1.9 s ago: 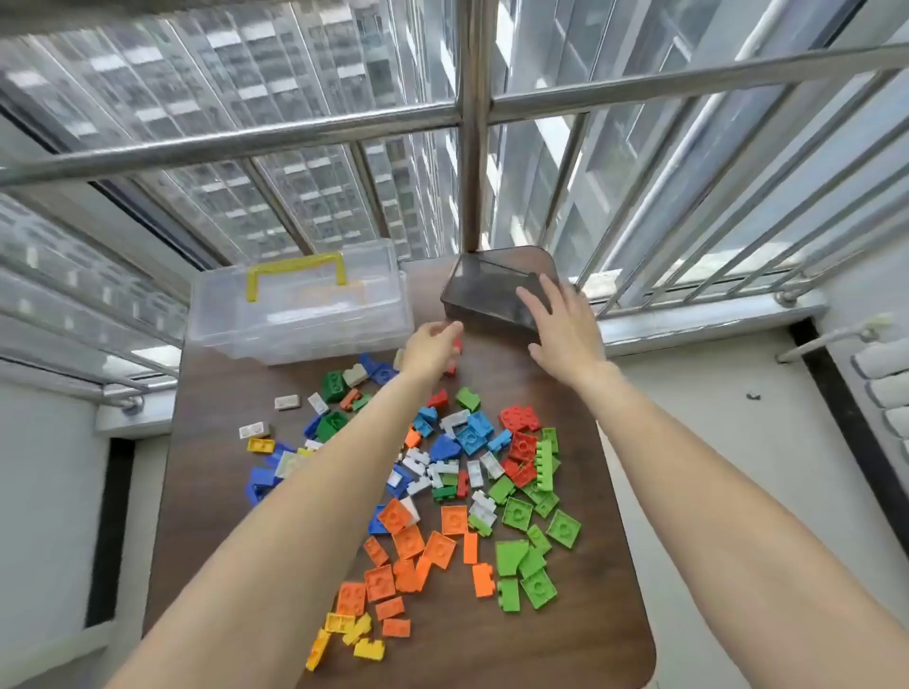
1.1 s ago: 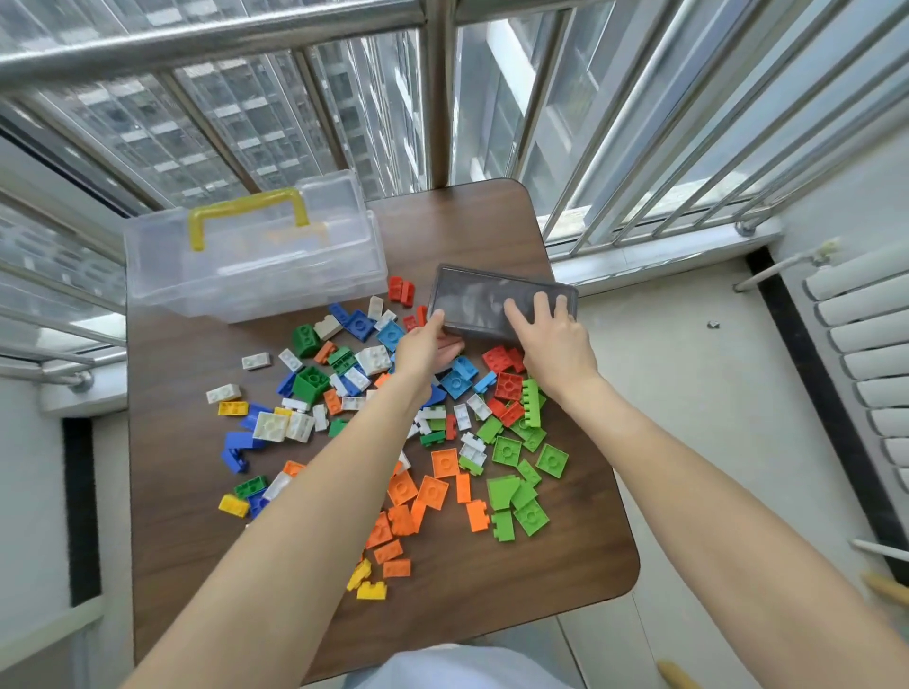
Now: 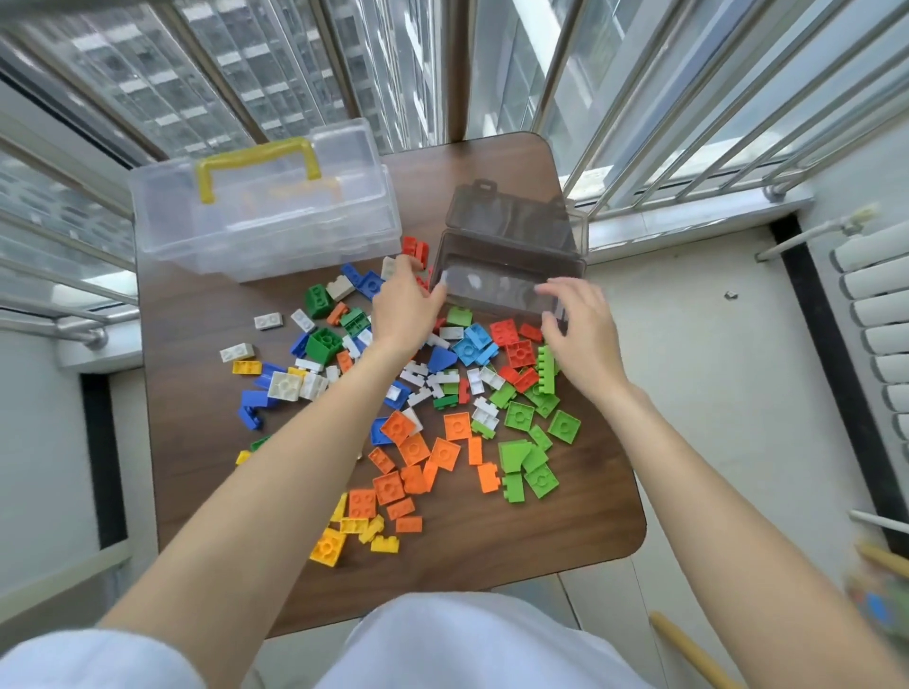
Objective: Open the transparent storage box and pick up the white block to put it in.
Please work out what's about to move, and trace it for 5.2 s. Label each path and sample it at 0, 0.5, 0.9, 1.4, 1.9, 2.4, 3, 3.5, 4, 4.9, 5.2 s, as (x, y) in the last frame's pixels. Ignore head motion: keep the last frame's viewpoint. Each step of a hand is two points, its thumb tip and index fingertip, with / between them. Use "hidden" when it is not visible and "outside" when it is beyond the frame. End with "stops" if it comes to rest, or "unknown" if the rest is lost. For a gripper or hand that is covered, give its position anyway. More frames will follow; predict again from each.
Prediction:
handful of white blocks: hidden (416, 380) (414, 390) (418, 377) (424, 397) (433, 395) (431, 392) (429, 389) (428, 393) (517, 263) (520, 282)
handful of white blocks: hidden (483, 414) (483, 414) (487, 404) (479, 413) (479, 417) (470, 384) (480, 387) (457, 412) (551, 278) (547, 289)
left hand: (442, 276)/(421, 267) (426, 403)/(414, 377) (408, 408)/(406, 396) (402, 391)/(413, 362) (415, 417)/(421, 374) (421, 411)/(434, 385) (424, 417)/(440, 396) (419, 402)/(423, 376) (421, 400)/(422, 377) (525, 256)/(520, 250) (508, 257)/(522, 247)
right hand: (549, 312)/(540, 290) (491, 392)/(485, 366) (501, 393)/(497, 386) (502, 396)/(504, 388) (489, 412)/(480, 379) (474, 422)/(484, 397) (485, 393)/(474, 360) (471, 394)/(471, 376) (460, 416)/(453, 398) (540, 281)/(554, 253) (541, 316)/(534, 299)

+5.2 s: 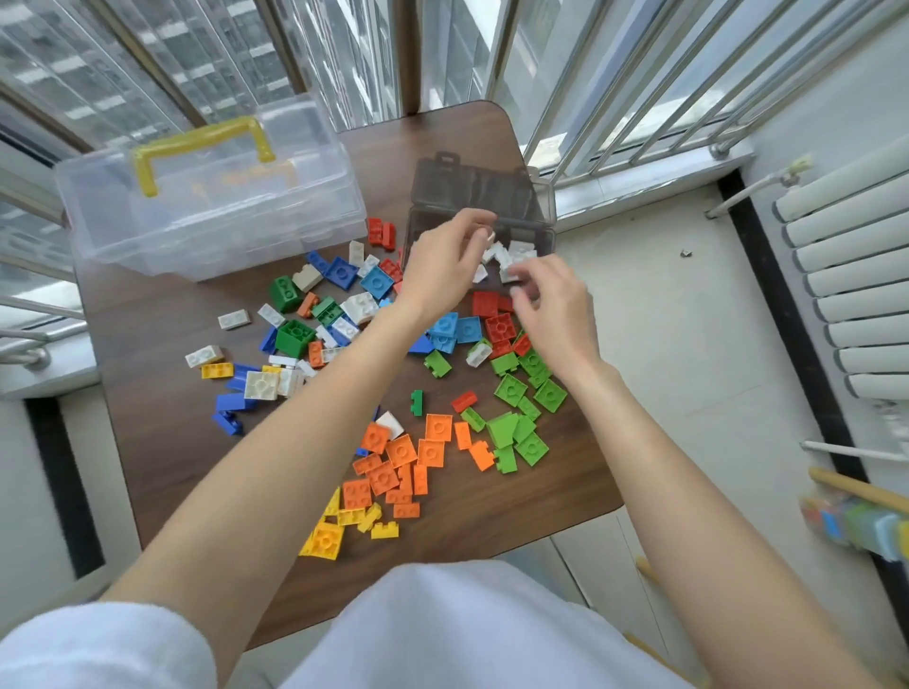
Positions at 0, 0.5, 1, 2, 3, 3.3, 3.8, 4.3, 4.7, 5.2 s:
handful of white blocks: hidden (389, 428) (400, 434) (330, 458) (276, 437) (287, 440) (292, 441) (446, 257) (467, 253) (470, 269)
handful of white blocks: hidden (468, 384) (467, 386) (424, 331) (413, 334) (350, 416) (353, 403) (492, 262) (498, 270) (493, 284)
left hand: (480, 230)/(492, 218) (390, 434)/(385, 407) (413, 436)/(398, 408) (330, 464)/(333, 443) (287, 436)/(261, 409) (299, 441)/(278, 419) (308, 438)/(285, 411) (458, 269)/(445, 237) (465, 277)/(458, 223) (284, 483)/(273, 452)
right hand: (518, 287)/(509, 271) (478, 369)/(481, 364) (467, 382)/(465, 369) (445, 346)/(424, 310) (407, 342)/(399, 322) (352, 423)/(341, 407) (347, 412)/(343, 392) (487, 273)/(480, 255) (523, 271)/(504, 247) (374, 439)/(360, 428)

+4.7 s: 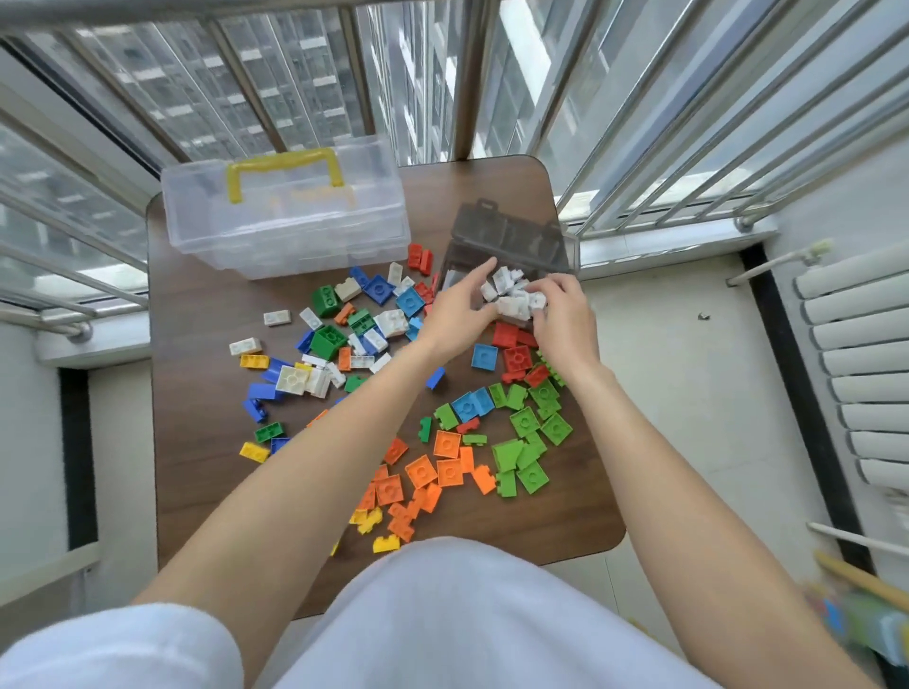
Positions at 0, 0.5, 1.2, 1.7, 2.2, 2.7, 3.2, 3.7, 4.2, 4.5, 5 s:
handful of white blocks: hidden (290, 475) (263, 475) (294, 474) (286, 462) (282, 390) (313, 383) (305, 403) stops
handful of white blocks: hidden hidden (370, 366) (393, 387) (359, 343) (339, 364) (320, 354) (313, 349) (321, 356) (331, 360) (335, 360)
left hand: (493, 306)/(493, 259) (300, 472)/(294, 441) (266, 472)/(253, 475) (303, 474)/(280, 456) (284, 463)/(273, 445) (288, 388)/(269, 354) (320, 395)/(305, 365) (307, 417)/(299, 384) (312, 410)/(301, 393) stops
right hand: (545, 309)/(531, 285) (389, 443)/(377, 430) (398, 386)/(372, 373) (403, 387)/(388, 374) (384, 366)/(361, 354) (344, 371)/(325, 351) (342, 385)/(320, 358) (333, 361)/(308, 348) (345, 348)/(322, 345) (353, 352)/(339, 346) (351, 353)/(335, 342)

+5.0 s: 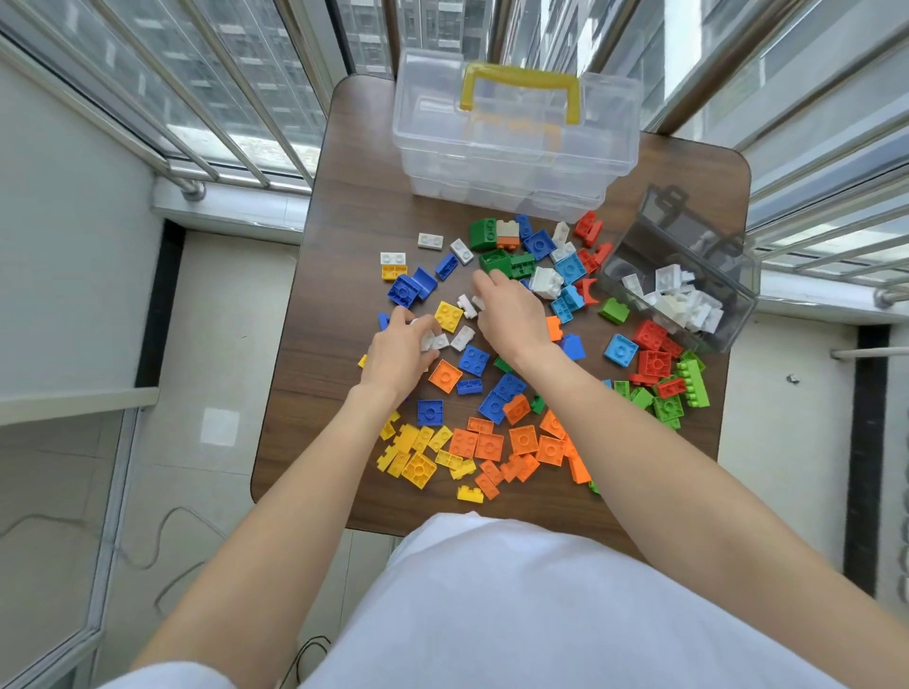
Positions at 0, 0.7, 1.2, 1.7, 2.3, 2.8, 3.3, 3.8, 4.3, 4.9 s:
handful of white blocks: (433, 341) (410, 341) (640, 244) (655, 273) (644, 272) (644, 272) hidden hidden hidden hidden
handful of white blocks: (476, 303) (485, 302) (682, 283) (683, 291) (676, 291) (676, 291) hidden hidden hidden hidden
handful of white blocks: hidden hidden hidden hidden (530, 302) (525, 319) (510, 308) (467, 309) (462, 314) (415, 342)
handful of white blocks: hidden hidden hidden hidden (549, 282) (542, 285) (561, 280) (539, 296) (517, 330) (458, 346)
left hand: (438, 347)/(435, 328) (428, 342)/(420, 326) (653, 255)/(652, 237) (642, 278)/(660, 241) (523, 319)/(528, 289) (514, 334)/(523, 305) (523, 311)/(509, 300) (476, 312)/(461, 297) (472, 317)/(465, 301) (426, 342)/(421, 325)
right hand: (495, 302)/(482, 285) (493, 304)/(486, 286) (666, 280)/(668, 271) (677, 305)/(687, 268) (582, 295)/(569, 276) (553, 300)/(542, 267) (563, 282)/(566, 269) (537, 305)/(539, 280) (523, 330)/(521, 308) (454, 346)/(453, 327)

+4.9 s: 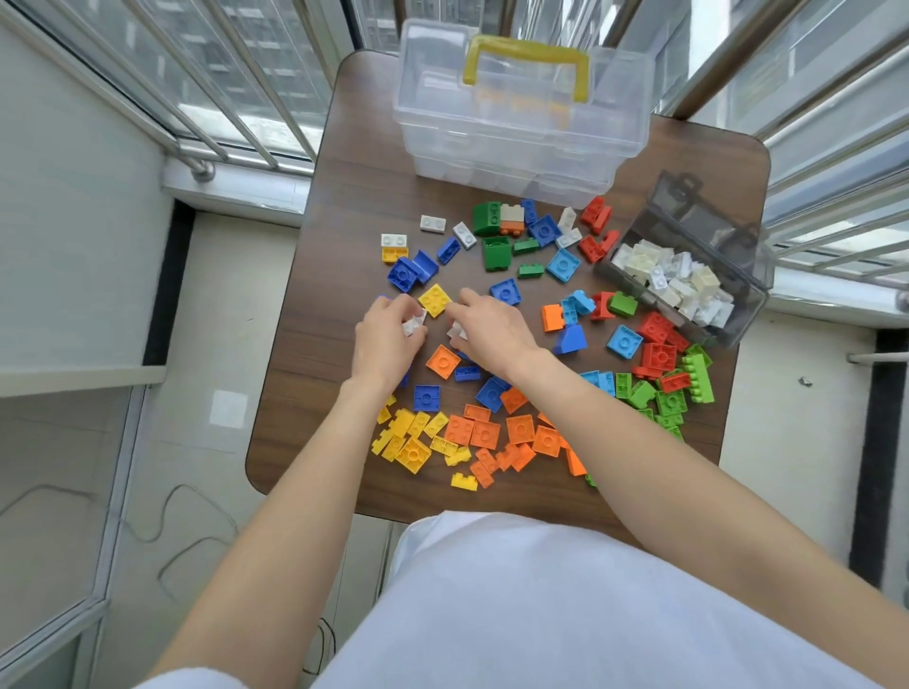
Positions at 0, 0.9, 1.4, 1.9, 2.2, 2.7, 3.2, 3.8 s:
handful of white blocks: (413, 325) (437, 322) (505, 297) (667, 248) (658, 251) (658, 251) hidden hidden
handful of white blocks: (457, 331) (478, 322) (637, 293) (681, 272) (680, 275) (690, 274) hidden hidden
handful of white blocks: hidden hidden hidden hidden hidden (529, 207) (486, 222) (433, 241)
handful of white blocks: hidden hidden hidden hidden hidden (567, 230) (549, 272) (527, 246)
left hand: (425, 326)/(420, 309) (452, 346)/(450, 315) (514, 301)/(504, 294) (655, 241)/(653, 223) (631, 251)/(646, 234) (511, 223)/(518, 196) (510, 271)/(516, 250) (439, 250)/(428, 233)
right hand: (454, 331)/(453, 312) (477, 316)/(478, 306) (616, 274)/(611, 278) (658, 283)/(676, 249) (685, 285)/(692, 266) (588, 241)/(569, 210) (560, 281)/(554, 257) (513, 245)/(520, 237)

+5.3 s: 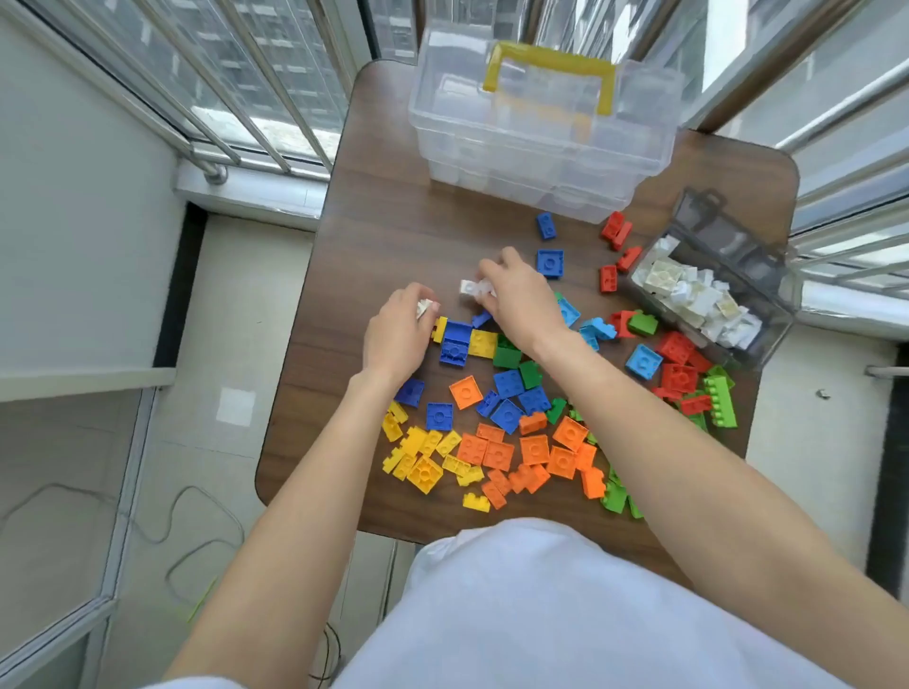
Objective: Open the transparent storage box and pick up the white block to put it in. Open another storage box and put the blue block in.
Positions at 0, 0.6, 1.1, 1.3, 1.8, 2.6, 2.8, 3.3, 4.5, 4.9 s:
smoky gray transparent storage box: (712, 284) (712, 284) (718, 276) (715, 277) (733, 261) stops
clear storage box with yellow handle: (545, 104) (545, 104) (545, 104) (545, 104) (545, 104) (544, 107) (516, 128) (417, 235) (425, 249) (430, 264)
handful of white blocks: (423, 308) (703, 280) (705, 274) (705, 271) (705, 271) hidden hidden hidden hidden hidden
handful of white blocks: (476, 288) (766, 329) (718, 305) (693, 288) (724, 275) hidden hidden hidden hidden hidden
left hand: (433, 302)/(432, 300) (666, 282)/(679, 262) (651, 292)/(671, 250) (647, 296)/(650, 258) (673, 281)/(664, 249) (450, 110)/(450, 140) (416, 151)/(414, 167) (359, 268)/(354, 269) (339, 302)/(323, 284) (381, 375)/(381, 356)
right hand: (483, 288)/(483, 278) (743, 321)/(752, 315) (718, 310)/(722, 286) (697, 305)/(705, 269) (730, 294)/(734, 262) (628, 164)/(664, 110) (609, 201)/(641, 131) (476, 288)/(495, 231) (544, 192)/(570, 140) (565, 342)/(550, 323)

